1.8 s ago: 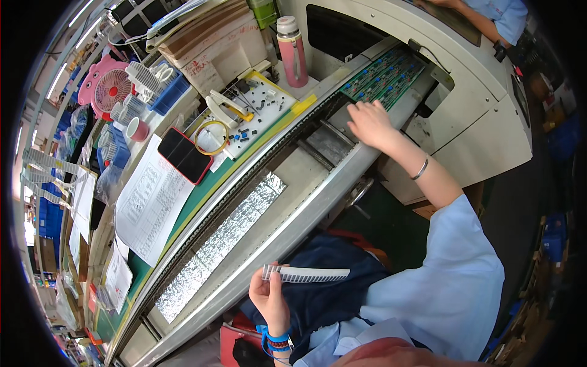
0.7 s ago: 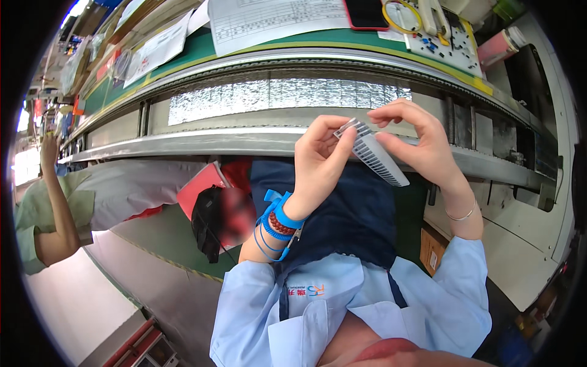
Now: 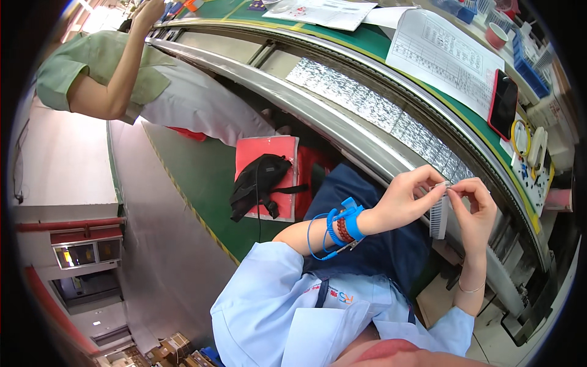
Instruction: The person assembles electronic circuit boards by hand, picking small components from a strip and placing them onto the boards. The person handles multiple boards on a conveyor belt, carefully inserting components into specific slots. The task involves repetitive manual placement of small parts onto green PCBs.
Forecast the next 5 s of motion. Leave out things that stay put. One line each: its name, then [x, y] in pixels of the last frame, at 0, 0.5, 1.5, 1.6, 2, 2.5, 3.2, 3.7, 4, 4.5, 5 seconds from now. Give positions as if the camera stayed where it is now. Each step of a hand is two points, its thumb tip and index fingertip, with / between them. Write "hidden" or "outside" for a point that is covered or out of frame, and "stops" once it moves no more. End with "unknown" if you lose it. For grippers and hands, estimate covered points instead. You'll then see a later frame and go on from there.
white paper strip of taped components: [438, 213] [436, 210] [434, 204] [435, 203] [435, 203] [424, 160] [423, 156] [427, 148] stops
left hand: [440, 191]/[441, 187] [437, 180]/[438, 182] [432, 167]/[434, 170] [432, 167]/[435, 170] [432, 166]/[433, 169] [405, 129]/[409, 129] [404, 125]/[408, 125] [403, 126]/[404, 128] [408, 125]/[407, 126] [406, 125]/[406, 127] [403, 144]/[403, 142]
right hand: [450, 194]/[454, 191] [446, 188]/[450, 184] [442, 176]/[446, 172] [443, 175]/[445, 172] [443, 171]/[446, 161] [439, 178]/[435, 174] [437, 173]/[438, 171] [443, 163]/[443, 161] [446, 158]/[443, 156] [444, 155]/[443, 155] [444, 174]/[445, 172]

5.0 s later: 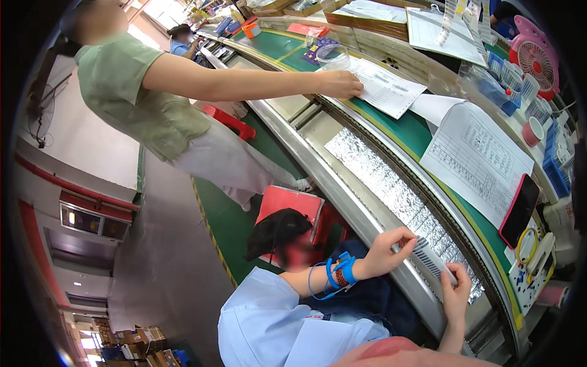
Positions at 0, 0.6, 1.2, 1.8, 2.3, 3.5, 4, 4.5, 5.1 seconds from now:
white paper strip of taped components: [429, 260] [444, 248] [489, 202] stops
black bag with strap: [278, 231] [278, 231] [278, 231] [278, 231] [281, 226] [245, 235] [227, 237] [248, 191] [185, 195]
left hand: [413, 243]/[413, 242] [414, 233]/[420, 221] [293, 221]/[295, 218] [238, 253]/[240, 253] [297, 258]/[285, 248] [216, 219]/[218, 221] [206, 215]/[209, 222] [204, 225]/[209, 224] [166, 82]/[179, 77]
right hand: [442, 273]/[444, 271] [459, 261]/[461, 255] [519, 271]/[534, 260] [456, 341]/[453, 335] [457, 333]/[459, 334] [410, 340]/[408, 338] [223, 239]/[209, 201] [201, 206]/[214, 208] [144, 221]/[150, 216]

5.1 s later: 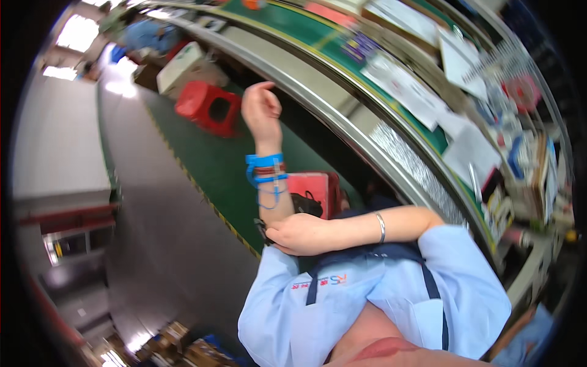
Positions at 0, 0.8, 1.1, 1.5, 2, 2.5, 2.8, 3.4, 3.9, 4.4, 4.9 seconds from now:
black bag with strap: [305, 207] [323, 198] [330, 192] [340, 198] [319, 183] [347, 195] [341, 193] [268, 170] [285, 170] [292, 166] [305, 137]
small red component with wire leads: hidden hidden hidden [383, 107] [375, 131] [355, 121] [340, 124] [311, 112] hidden hidden hidden
left hand: [255, 89]/[271, 84] [290, 138]/[297, 141] [294, 133]/[300, 136] [348, 135]/[352, 135] [374, 135]/[375, 129] [351, 121]/[353, 122] [339, 124]/[339, 123] [306, 112]/[308, 112] [307, 109]/[309, 108] [332, 105]/[333, 105] [346, 115]/[347, 114]
right hand: [279, 247]/[281, 239] [397, 105]/[397, 102] [393, 103]/[393, 102] [382, 112]/[383, 110] [377, 130]/[380, 126] [475, 67]/[455, 100] [511, 63]/[489, 90] [435, 8]/[373, 65] [366, 92]/[364, 89] [399, 106]/[402, 104] [404, 97]/[402, 89]

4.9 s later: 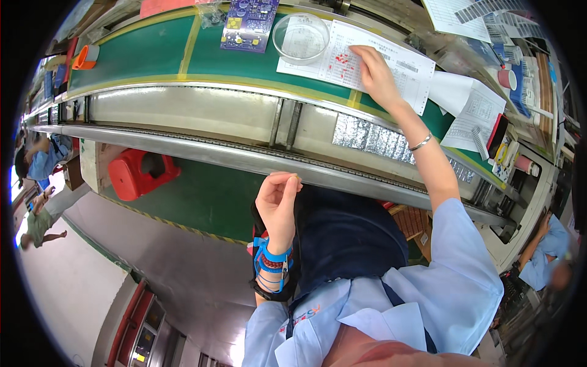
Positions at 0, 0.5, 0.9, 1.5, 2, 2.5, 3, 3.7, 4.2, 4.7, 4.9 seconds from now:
black bag with strap: [260, 229] [262, 215] [264, 207] [265, 211] [274, 222] [274, 240] [270, 242] [272, 248] [274, 248] [271, 250] [270, 251]
small red component with wire leads: hidden hidden [340, 56] [356, 53] [354, 166] [365, 184] [358, 188] [360, 195] [355, 199] [357, 203] [358, 207]
left hand: [294, 179]/[294, 177] [295, 179]/[296, 178] [304, 177]/[303, 174] [314, 179]/[313, 177] [343, 181]/[345, 171] [352, 194]/[352, 189] [346, 199]/[344, 194] [347, 204]/[350, 195] [349, 209]/[348, 202] [350, 212]/[351, 205] [350, 216]/[353, 211]
right hand: [363, 62]/[354, 49] [355, 60]/[348, 53] [345, 54]/[346, 52] [360, 59]/[359, 56] [364, 166]/[358, 158] [370, 184]/[362, 175] [367, 189]/[358, 183] [366, 191]/[366, 186] [362, 202]/[360, 195] [363, 205]/[364, 199] [363, 209]/[365, 204]

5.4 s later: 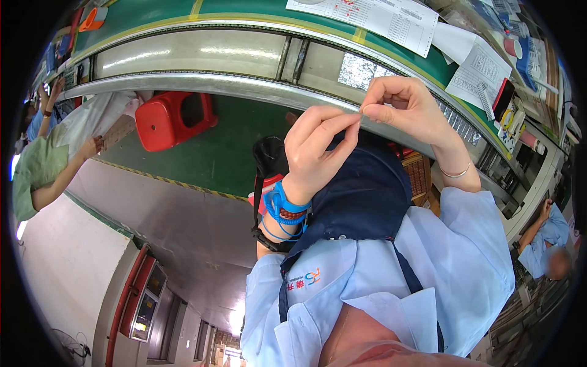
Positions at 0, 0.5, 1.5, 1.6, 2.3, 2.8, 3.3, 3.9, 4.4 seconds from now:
black bag with strap: [270, 158] [268, 159] [267, 166] [267, 166] [265, 163] [270, 154] [274, 139] [273, 131] [271, 129]
small red component with wire leads: [360, 114] [357, 119] [344, 106] [344, 106] [346, 106] [347, 104] [368, 51] [343, 11] hidden
left hand: [351, 123]/[354, 115] [348, 126]/[352, 121] [343, 118]/[336, 110] [342, 118]/[337, 110] [343, 118]/[331, 106] [340, 113]/[339, 105] [336, 109]/[332, 96] [324, 104]/[325, 92] [321, 103]/[321, 89]
right hand: [366, 114]/[369, 114] [363, 120]/[366, 120] [349, 110]/[346, 103] [348, 111]/[347, 103] [353, 109]/[353, 102] [353, 109]/[353, 103] [370, 57]/[369, 55] [347, 16]/[345, 12] [354, 3]/[358, 1]

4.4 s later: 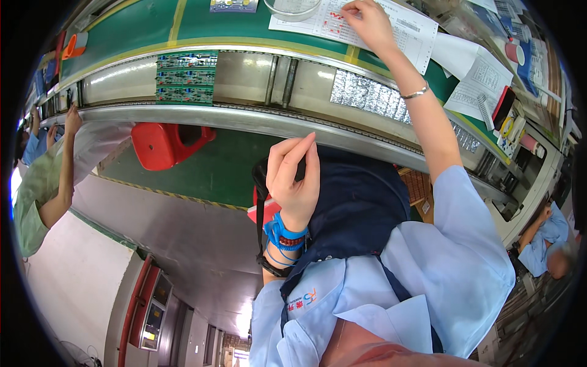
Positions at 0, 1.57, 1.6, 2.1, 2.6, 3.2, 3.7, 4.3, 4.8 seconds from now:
black bag with strap: [261, 179] [262, 199] [262, 199] [259, 199] [258, 201] [265, 197] [263, 195] [266, 180] [266, 175]
small red component with wire leads: [341, 12] [339, 148] [339, 149] [336, 155] [335, 143] [338, 146] [340, 143] [363, 36] [357, 13]
left hand: [312, 145]/[311, 133] [332, 156]/[330, 149] [333, 157]/[330, 150] [329, 164]/[326, 158] [328, 158]/[318, 152] [334, 155]/[327, 151] [334, 154]/[325, 141] [327, 144]/[320, 131] [319, 139]/[316, 128]
right hand: [345, 15]/[349, 11] [344, 145]/[343, 143] [344, 145]/[343, 145] [341, 152]/[340, 149] [340, 142]/[341, 139] [343, 149]/[344, 144] [345, 149]/[348, 147] [364, 40]/[366, 39] [359, 19]/[360, 16]

